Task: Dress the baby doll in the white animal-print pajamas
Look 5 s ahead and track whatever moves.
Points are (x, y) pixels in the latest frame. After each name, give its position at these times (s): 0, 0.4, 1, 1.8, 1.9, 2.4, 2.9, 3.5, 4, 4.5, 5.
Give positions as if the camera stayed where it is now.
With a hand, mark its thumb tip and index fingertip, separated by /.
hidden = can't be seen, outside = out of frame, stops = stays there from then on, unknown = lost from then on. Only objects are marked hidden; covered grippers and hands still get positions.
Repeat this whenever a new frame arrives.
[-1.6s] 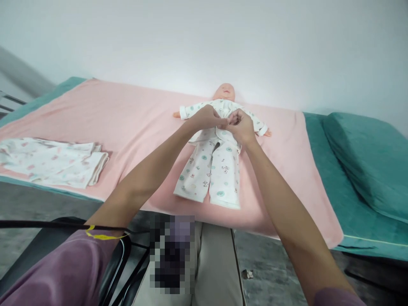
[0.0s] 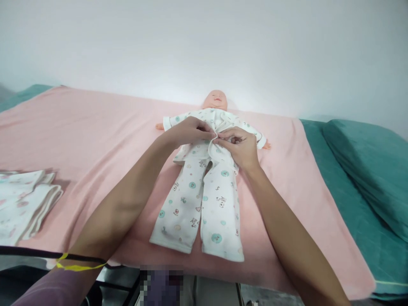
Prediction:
left hand: (215, 138)/(214, 140) (216, 136)/(214, 139) (215, 133)/(211, 139) (206, 142)/(203, 133) (197, 155)/(195, 143) (191, 134)/(187, 134) (217, 121)/(212, 123) (216, 119)/(213, 122) (217, 120)/(212, 122) (218, 120)/(212, 126) (216, 121)/(209, 128)
right hand: (214, 138)/(219, 137) (215, 139)/(220, 135) (213, 136)/(219, 132) (217, 156)/(224, 147) (224, 169)/(228, 161) (228, 123)/(220, 118) (222, 112)/(221, 113) (216, 116)/(221, 118) (216, 119)/(219, 117) (217, 124)/(215, 114) (214, 123)/(215, 118)

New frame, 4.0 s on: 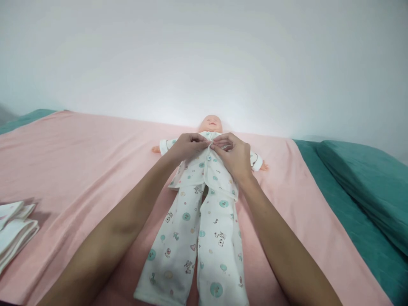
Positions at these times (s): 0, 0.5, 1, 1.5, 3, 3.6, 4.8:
white animal-print pajama top: (208, 160) (208, 160) (207, 161) (209, 161) (208, 163) (208, 162) (204, 176)
left hand: (212, 144)/(208, 146) (213, 144)/(208, 150) (211, 145)/(205, 152) (207, 136)/(208, 132) (215, 135)/(212, 134) (210, 133)/(207, 134) (165, 216)/(157, 226)
right hand: (212, 144)/(214, 142) (213, 148)/(210, 139) (209, 147)/(210, 142) (219, 137)/(218, 132) (212, 132)/(216, 131) (213, 133)/(216, 131) (237, 242)/(244, 247)

